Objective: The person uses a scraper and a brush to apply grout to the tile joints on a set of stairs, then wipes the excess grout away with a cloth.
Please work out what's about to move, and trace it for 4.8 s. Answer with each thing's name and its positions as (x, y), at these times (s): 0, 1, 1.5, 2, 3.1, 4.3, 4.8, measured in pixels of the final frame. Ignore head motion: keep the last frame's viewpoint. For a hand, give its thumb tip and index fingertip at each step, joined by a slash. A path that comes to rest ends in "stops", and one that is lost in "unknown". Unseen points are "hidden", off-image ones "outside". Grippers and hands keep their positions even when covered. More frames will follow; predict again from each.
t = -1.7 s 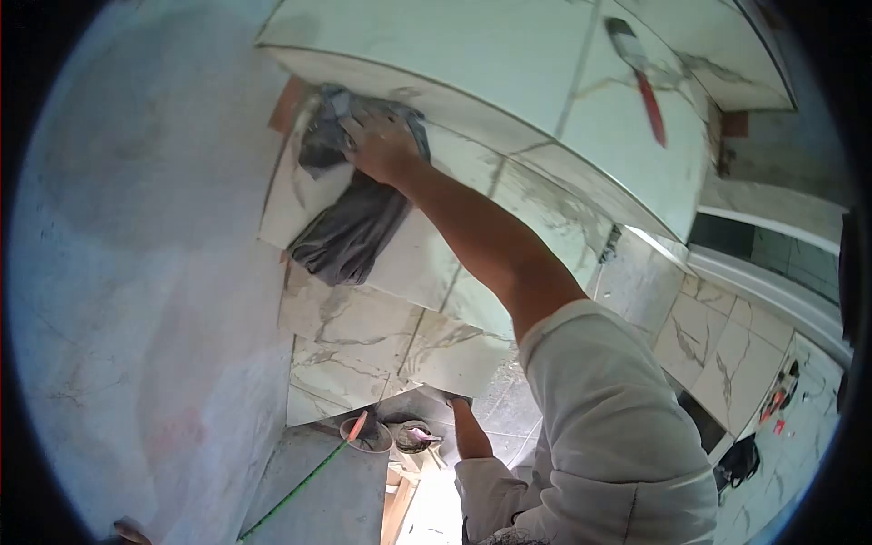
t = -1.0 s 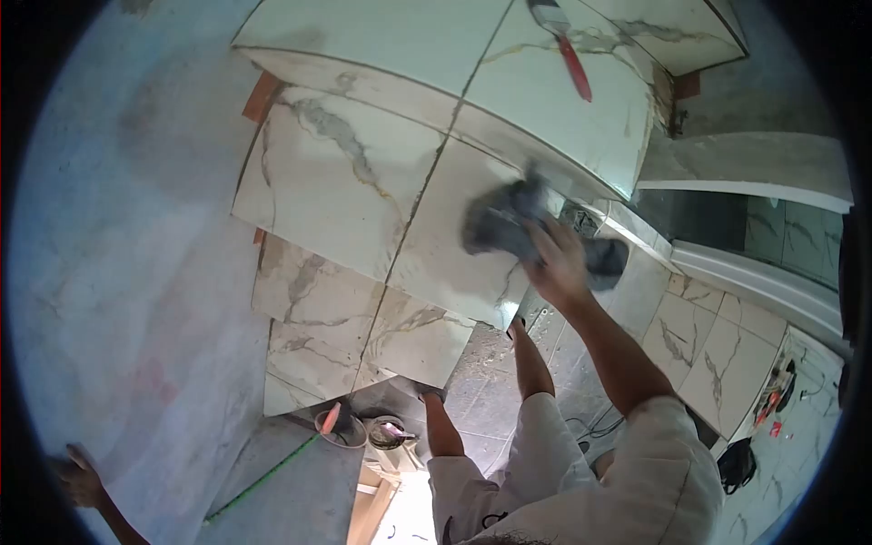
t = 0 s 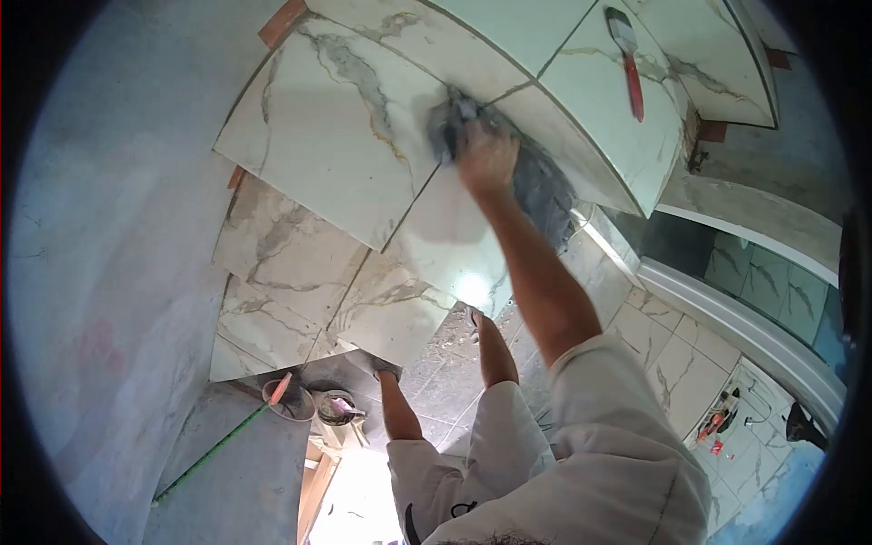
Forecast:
dark gray cloth: (515, 166) (445, 277) (434, 278) (423, 279) (331, 148) (573, 292) (417, 291)
right hand: (461, 143)/(466, 137) (374, 308)/(375, 299) unknown

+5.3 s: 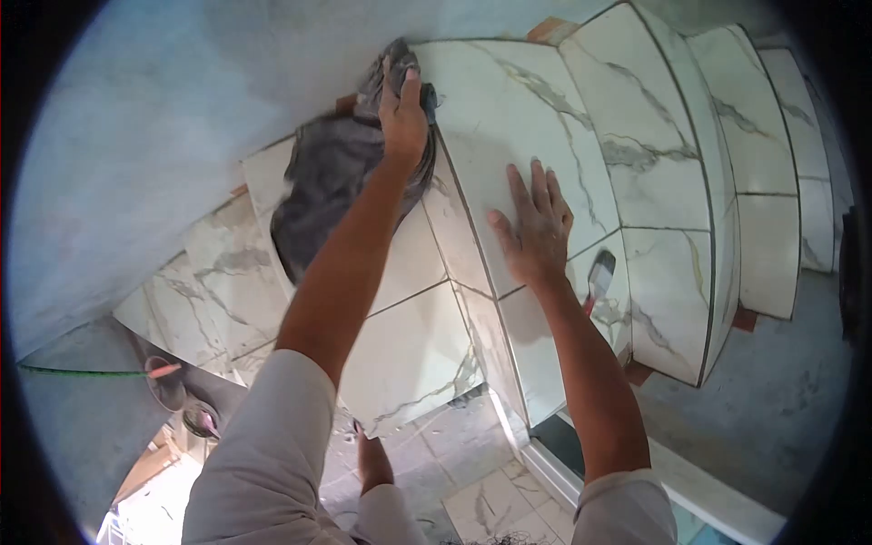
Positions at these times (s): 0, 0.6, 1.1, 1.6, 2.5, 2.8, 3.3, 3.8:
dark gray cloth: (347, 166) (390, 166) (464, 335) (442, 281) (454, 335) (456, 358) (410, 242) (445, 315)
left hand: (411, 72)/(392, 65) (412, 80)/(407, 71) (514, 344)/(491, 304) (501, 270)/(465, 231) (442, 227)/(439, 219) (486, 356)/(466, 328) (443, 212)/(426, 197) (491, 319)/(472, 294)

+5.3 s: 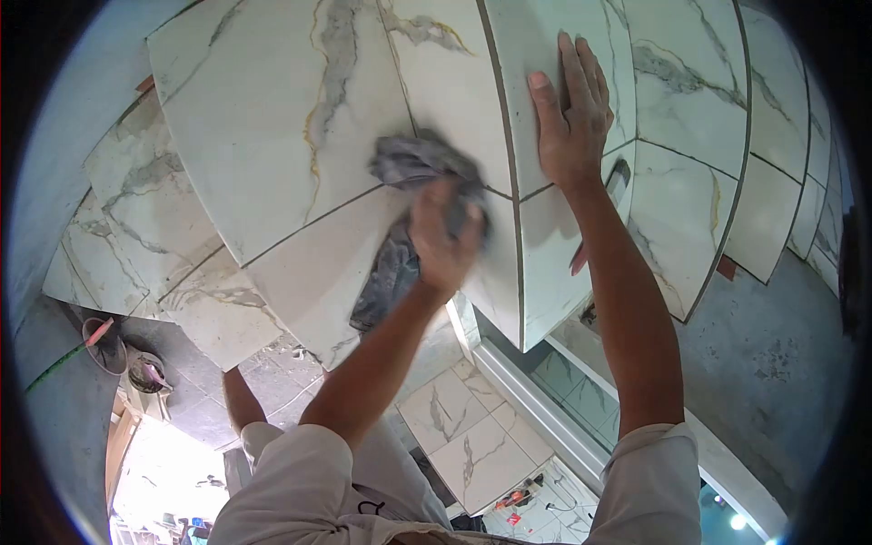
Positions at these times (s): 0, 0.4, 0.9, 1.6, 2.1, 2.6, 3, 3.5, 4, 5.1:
dark gray cloth: (413, 211) (428, 214) (404, 144) outside (356, 116) (453, 329) (372, 163) (440, 303) (261, 321) (76, 147)
left hand: (477, 208)/(456, 183) (491, 221)/(472, 191) (462, 136)/(431, 85) outside (406, 46)/(399, 36) (431, 309)/(417, 307) (399, 18)/outside (456, 330)/(459, 308) (88, 273)/(103, 132) (85, 113)/(82, 86)
right hand: (536, 73)/(567, 37) (546, 75)/(572, 37) (596, 82)/(597, 48) (561, 68)/(582, 32) (551, 73)/(578, 40) (553, 77)/(587, 49) (561, 74)/(596, 52) (553, 73)/(596, 53) (548, 67)/(590, 44) (551, 73)/(595, 52)

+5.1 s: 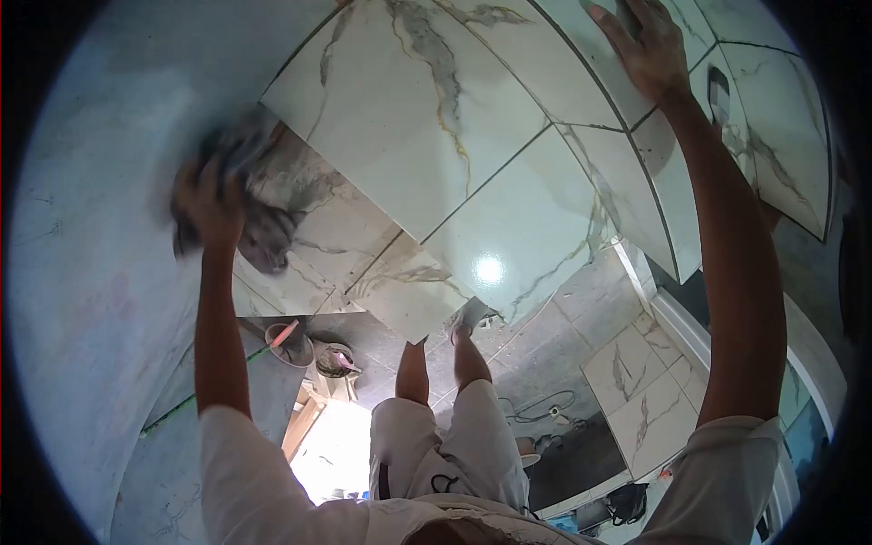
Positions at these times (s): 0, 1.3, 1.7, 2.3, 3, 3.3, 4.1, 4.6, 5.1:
dark gray cloth: (238, 191) (348, 154) hidden hidden (304, 206) (392, 268) (360, 257) (377, 275) (371, 279)
left hand: (235, 167)/(221, 151) (281, 100)/(285, 76) unknown

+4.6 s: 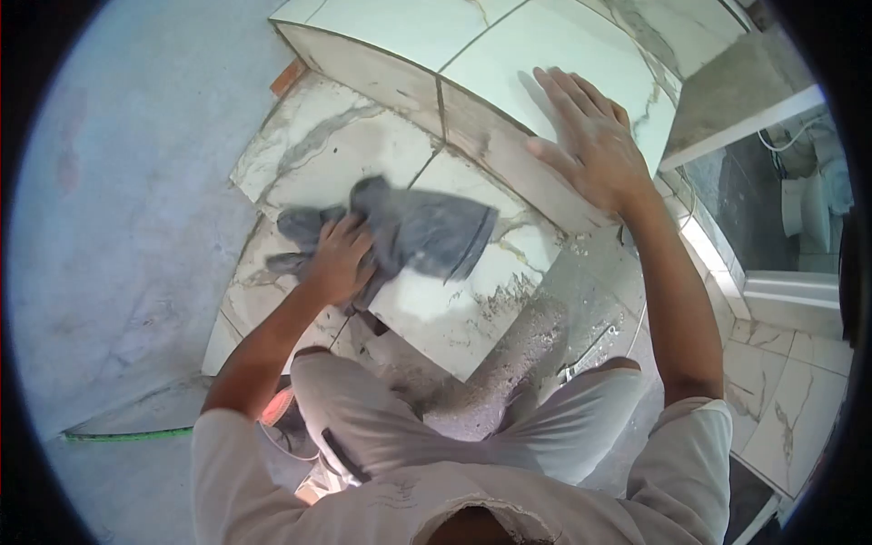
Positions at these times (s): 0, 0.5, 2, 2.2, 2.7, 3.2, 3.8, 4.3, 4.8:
dark gray cloth: (388, 238) (378, 244) (470, 370) (464, 385) (362, 293) (354, 324) (364, 191) (466, 289) (420, 209)
left hand: (369, 261)/(373, 228) (360, 261)/(364, 230) (488, 396)/(493, 381) (437, 381)/(431, 358) (357, 280)/(357, 258) (315, 318)/(308, 307) (402, 130)/(389, 118) (555, 283)/(557, 269) (433, 158)/(402, 120)
right hand: (527, 142)/(546, 70) (526, 135)/(557, 62) (531, 134)/(569, 67) (526, 124)/(558, 56) (522, 126)/(550, 57) unknown

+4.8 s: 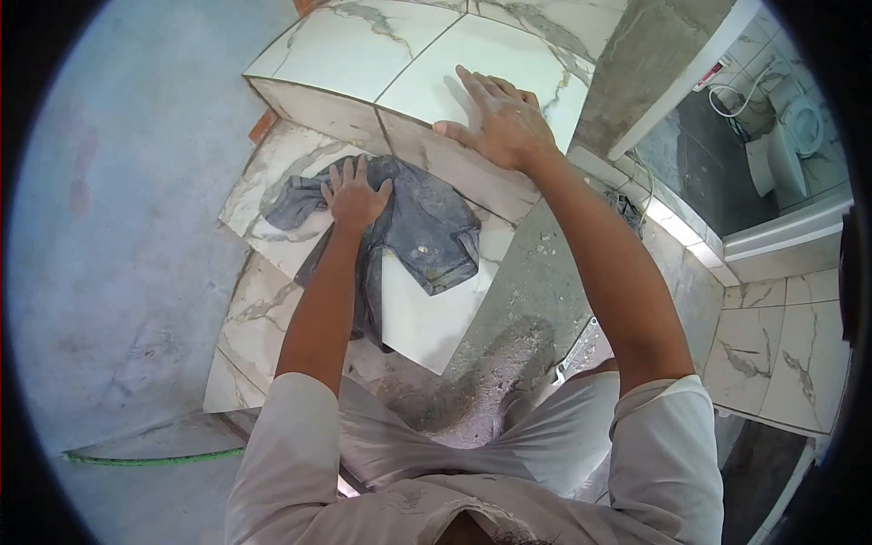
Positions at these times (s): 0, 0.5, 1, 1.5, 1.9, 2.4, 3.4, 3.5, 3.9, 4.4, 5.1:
dark gray cloth: (381, 225) (415, 243) (421, 251) (422, 261) (494, 343) (534, 325) (471, 159) (446, 148) (412, 175) (408, 150) (420, 167)
left hand: (387, 178)/(357, 150) (452, 205)/(436, 188) (392, 209)/(377, 191) (464, 225)/(454, 195) (579, 338)/(574, 319) (570, 321)/(543, 281) (307, 305)/(294, 275) (304, 296)/(290, 266) (279, 294)/(273, 269) (282, 308)/(279, 286) (284, 304)/(280, 284)

